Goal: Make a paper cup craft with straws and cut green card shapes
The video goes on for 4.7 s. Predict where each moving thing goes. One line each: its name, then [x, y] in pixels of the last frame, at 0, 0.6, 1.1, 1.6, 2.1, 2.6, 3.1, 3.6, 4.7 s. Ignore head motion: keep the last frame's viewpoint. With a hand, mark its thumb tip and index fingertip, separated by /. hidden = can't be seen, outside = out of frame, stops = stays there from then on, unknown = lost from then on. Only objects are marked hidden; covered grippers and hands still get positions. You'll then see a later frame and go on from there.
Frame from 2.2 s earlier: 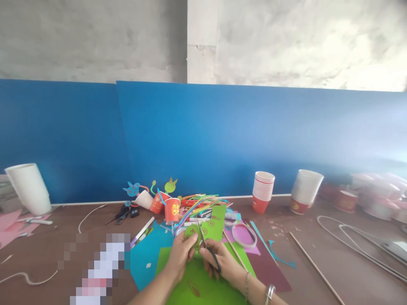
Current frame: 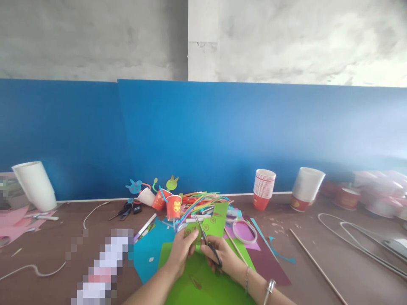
right hand: [198, 248]/[202, 251] [198, 248]/[201, 250] [196, 248]/[202, 252] [196, 249]/[201, 253] [196, 249]/[202, 253] [198, 247]/[202, 253] [198, 248]/[202, 253] [199, 247]/[202, 252] [202, 239]/[206, 244]

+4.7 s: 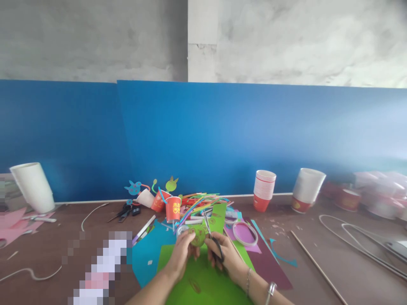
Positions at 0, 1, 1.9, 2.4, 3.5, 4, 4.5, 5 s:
black-handled scissors: [211, 236] [224, 229] [221, 224] [241, 216] hidden [232, 214] [225, 220] [228, 219]
green card piece with drawn shapes: [215, 223] [213, 225] [210, 226] [224, 220] hidden [226, 233] [218, 241] [236, 231]
small green card cutout with drawn circles: hidden [192, 226] [188, 242] [190, 243] hidden hidden [201, 251] [202, 250]
left hand: [198, 232]/[198, 237] [191, 229]/[192, 223] [181, 234]/[184, 240] [183, 237]/[187, 246] [212, 257]/[214, 255] [214, 261]/[217, 251] [211, 253]/[214, 257] [205, 251]/[205, 251]
right hand: [202, 241]/[206, 246] [216, 226]/[219, 234] [220, 234]/[219, 222] [230, 213]/[233, 209] unknown

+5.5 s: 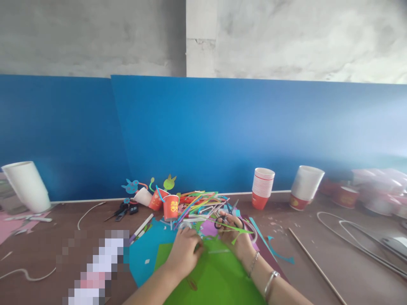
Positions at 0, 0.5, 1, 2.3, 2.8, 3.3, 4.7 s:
black-handled scissors: [226, 217] [229, 214] [228, 213] [206, 238] stops
green card piece with drawn shapes: [233, 230] [235, 225] [227, 233] [186, 206] [190, 210] [193, 209] [194, 212]
small green card cutout with drawn circles: [199, 248] [197, 248] [193, 256] stops
left hand: [202, 247]/[204, 249] [197, 242]/[201, 244] [165, 212]/[156, 202] [187, 217]/[185, 225] [192, 220]/[190, 228] [191, 219]/[189, 226] [195, 220]/[192, 223]
right hand: [225, 215]/[224, 214] [230, 213]/[228, 212] [229, 213]/[226, 210] [197, 249]/[198, 246] [198, 242]/[197, 245] [197, 243]/[197, 246] [197, 246]/[200, 248]

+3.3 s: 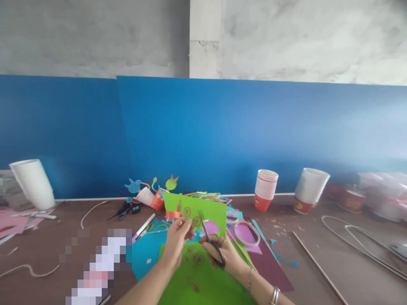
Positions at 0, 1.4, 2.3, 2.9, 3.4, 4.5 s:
green card piece with drawn shapes: [196, 209] [196, 213] [199, 214] [185, 208] [200, 219] [200, 220]
left hand: [194, 220]/[191, 227] [197, 221]/[194, 224] [197, 221]/[195, 227] [184, 213]/[182, 223] [201, 227]/[198, 239] [202, 227]/[202, 237]
right hand: [199, 244]/[199, 247] [199, 247]/[202, 249] [206, 248]/[211, 248] [205, 249]/[205, 254] [206, 249]/[209, 254] [207, 241]/[208, 249]

